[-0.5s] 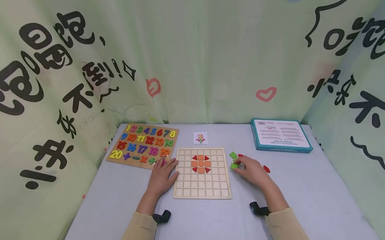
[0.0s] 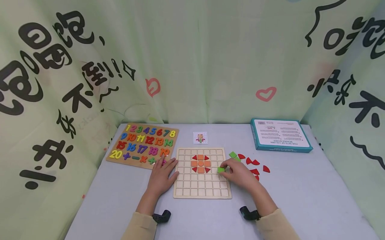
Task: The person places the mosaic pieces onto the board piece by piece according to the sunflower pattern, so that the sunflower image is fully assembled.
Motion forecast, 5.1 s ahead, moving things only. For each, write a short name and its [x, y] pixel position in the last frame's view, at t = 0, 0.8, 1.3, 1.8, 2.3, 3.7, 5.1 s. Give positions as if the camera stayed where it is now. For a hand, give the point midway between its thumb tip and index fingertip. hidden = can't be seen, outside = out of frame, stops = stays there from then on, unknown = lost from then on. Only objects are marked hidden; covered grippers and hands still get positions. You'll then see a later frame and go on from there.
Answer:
green square tile: [221, 171] [204, 176] stops
right hand: [224, 170] [207, 176] [206, 177] [206, 177] [205, 176] [242, 159] [240, 158]

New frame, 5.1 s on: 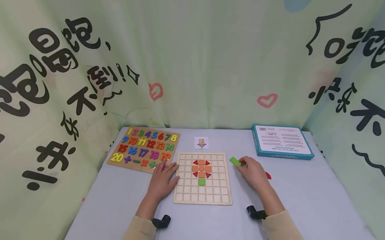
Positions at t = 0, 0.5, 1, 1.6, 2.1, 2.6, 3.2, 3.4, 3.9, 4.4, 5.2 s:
green square tile: [237, 163] [224, 171] [208, 183] [202, 190] stops
right hand: [241, 164] [228, 171] [212, 183] [207, 189] [207, 189] [207, 189] [207, 189] [207, 188] [214, 180] [233, 165] [239, 159]

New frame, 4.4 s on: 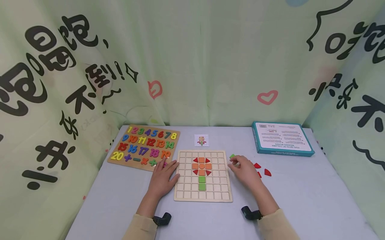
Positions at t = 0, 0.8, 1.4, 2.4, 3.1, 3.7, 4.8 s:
green square tile: [233, 157] [233, 157] [233, 158] [219, 168] [204, 194] stops
right hand: [233, 162] [239, 157] [239, 158] [224, 169] [210, 192] stops

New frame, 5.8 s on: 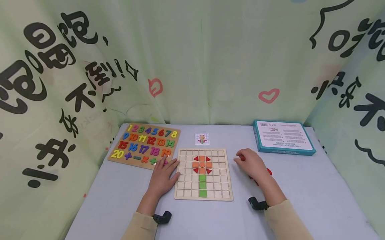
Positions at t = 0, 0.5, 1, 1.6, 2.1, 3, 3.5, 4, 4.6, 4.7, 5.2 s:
red quarter-circle tile: [243, 158] [243, 158] [242, 157] [241, 158] [241, 158] [231, 163] [219, 176] [211, 184] stops
right hand: [239, 157] [245, 156] [244, 156] [246, 157] [244, 158] [234, 163] [222, 177] [215, 184] stops

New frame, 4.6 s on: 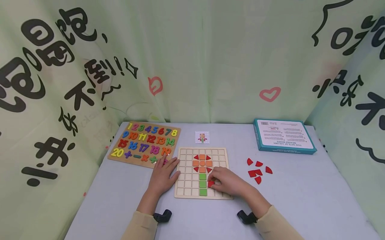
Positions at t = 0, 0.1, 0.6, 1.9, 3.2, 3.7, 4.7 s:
red quarter-circle tile: [250, 161] [250, 161] [250, 161] hidden [249, 161] [249, 160] [233, 162]
right hand: [214, 183] [214, 183] [214, 182] [232, 166] [253, 161] [254, 161] [239, 161]

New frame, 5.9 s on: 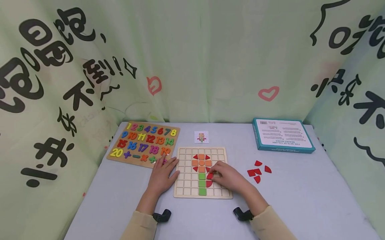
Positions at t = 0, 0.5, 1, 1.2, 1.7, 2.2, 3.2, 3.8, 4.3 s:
red quarter-circle tile: [268, 169] [268, 169] [268, 169] [268, 169] [268, 169] [268, 169] [269, 167] [268, 166] [263, 163]
right hand: [215, 175] [214, 175] [215, 175] [217, 173] [240, 162] [265, 162] [270, 168] [270, 168] [265, 164]

